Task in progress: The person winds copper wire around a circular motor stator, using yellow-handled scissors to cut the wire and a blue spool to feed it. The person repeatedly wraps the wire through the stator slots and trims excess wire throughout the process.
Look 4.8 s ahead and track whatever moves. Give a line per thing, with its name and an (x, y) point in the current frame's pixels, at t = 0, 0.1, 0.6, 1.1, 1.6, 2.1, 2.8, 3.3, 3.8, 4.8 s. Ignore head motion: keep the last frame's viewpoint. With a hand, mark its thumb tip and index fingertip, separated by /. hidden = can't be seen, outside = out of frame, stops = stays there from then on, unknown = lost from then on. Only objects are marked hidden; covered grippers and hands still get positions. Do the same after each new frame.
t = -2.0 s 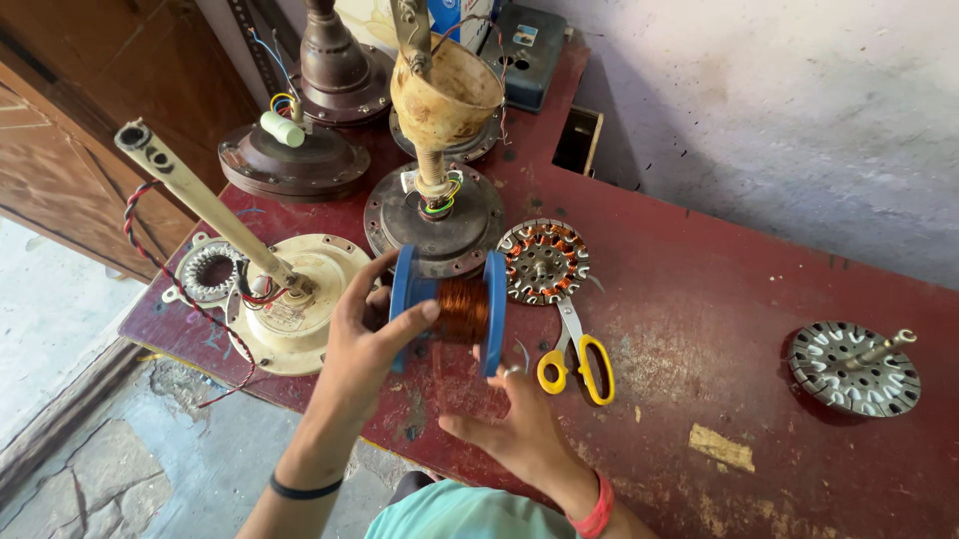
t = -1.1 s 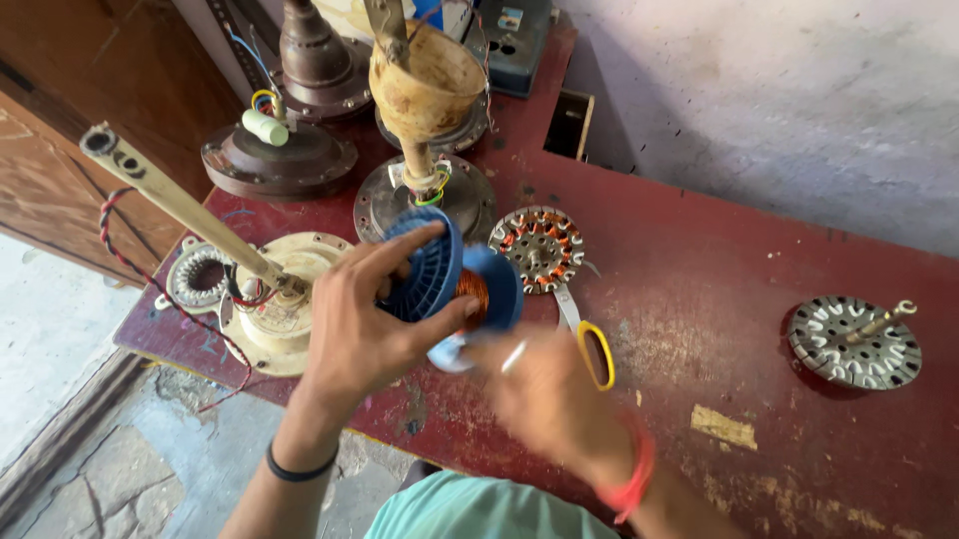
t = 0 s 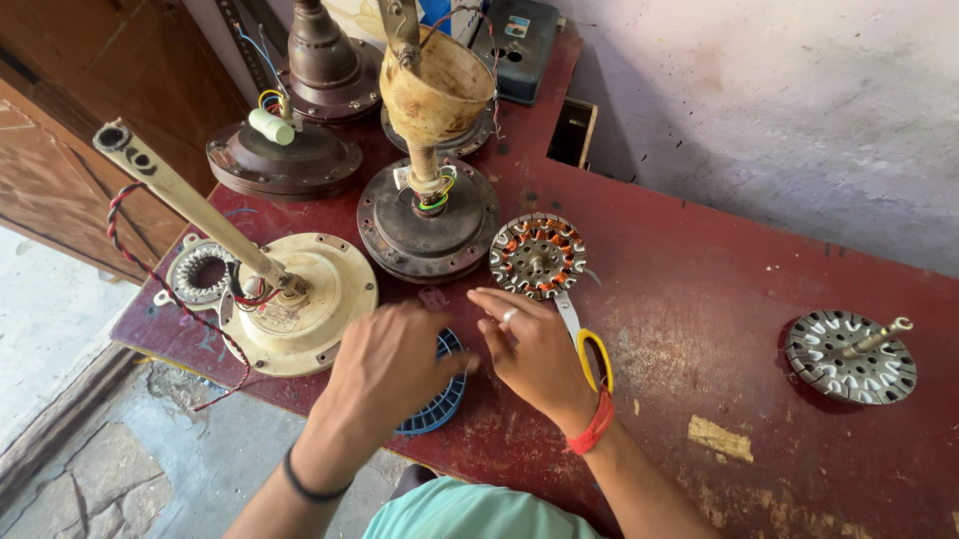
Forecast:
blue spool of copper wire: (427, 389) (412, 376) stops
left hand: (469, 367)/(447, 338) (492, 306)/(466, 298) (507, 242)/(503, 240) (518, 236)/(510, 232) (516, 227)/(509, 228) (512, 218)/(506, 204) (529, 203)/(513, 197) (540, 250)/(528, 245) (534, 278)/(542, 278) (501, 238)/(510, 248)
right hand: (485, 320)/(472, 294) (491, 325)/(481, 304) (483, 394)/(484, 391) (485, 390)/(491, 396) (481, 390)/(490, 398) (482, 394)/(488, 402) (475, 407)/(482, 413) (475, 402)/(481, 408) (472, 400)/(478, 408) (505, 327)/(499, 336)

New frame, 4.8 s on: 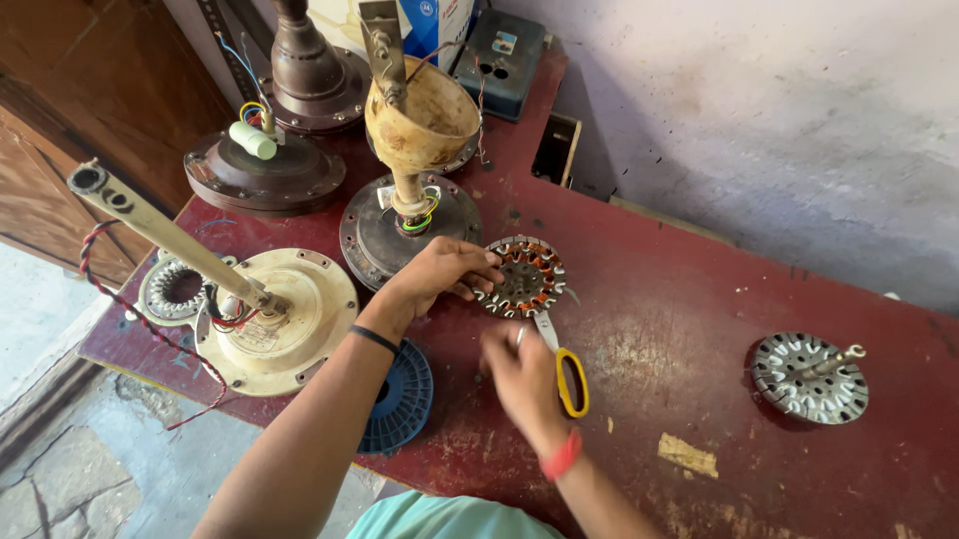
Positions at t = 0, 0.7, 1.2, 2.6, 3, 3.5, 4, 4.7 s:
left hand: (490, 256)/(498, 266) (492, 342)/(500, 341) (498, 319)/(503, 324) (491, 242)/(503, 257) (492, 232)/(509, 239) (483, 231)/(491, 245) (498, 223)/(504, 233) (519, 338)/(533, 347)
right hand: (492, 344)/(486, 351) (508, 278)/(506, 272) (499, 371)/(497, 381) (473, 434)/(470, 431) (473, 432)/(470, 430) (476, 436)/(473, 433) (479, 427)/(476, 427) (540, 376)/(534, 372)

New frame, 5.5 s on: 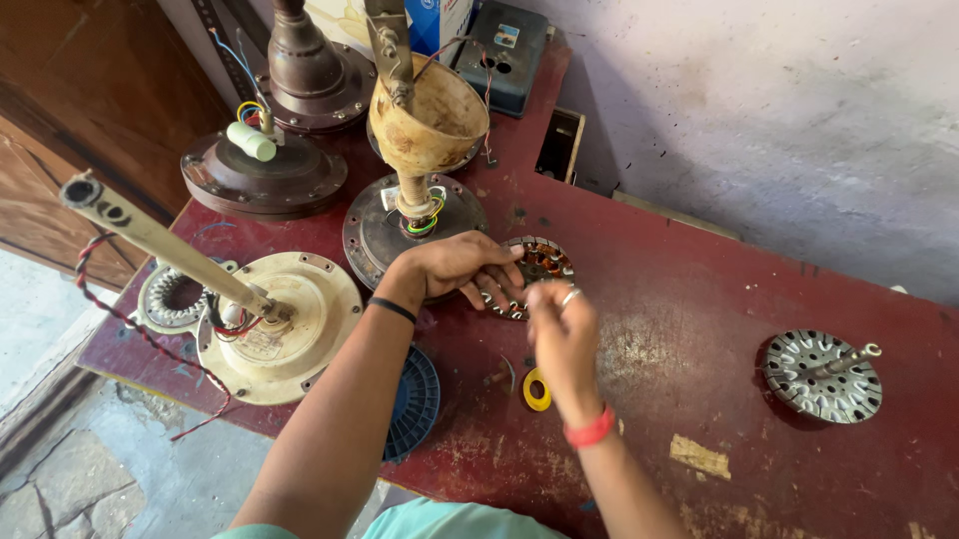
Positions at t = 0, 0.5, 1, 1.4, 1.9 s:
left hand: (520, 251)/(517, 285) (509, 336)/(510, 344) (506, 287)/(513, 292) (505, 320)/(511, 328) (515, 291)/(513, 305)
right hand: (535, 292)/(525, 303) (534, 295)/(530, 291) (525, 371)/(513, 366) (528, 319)/(521, 324) (518, 405)/(511, 401)

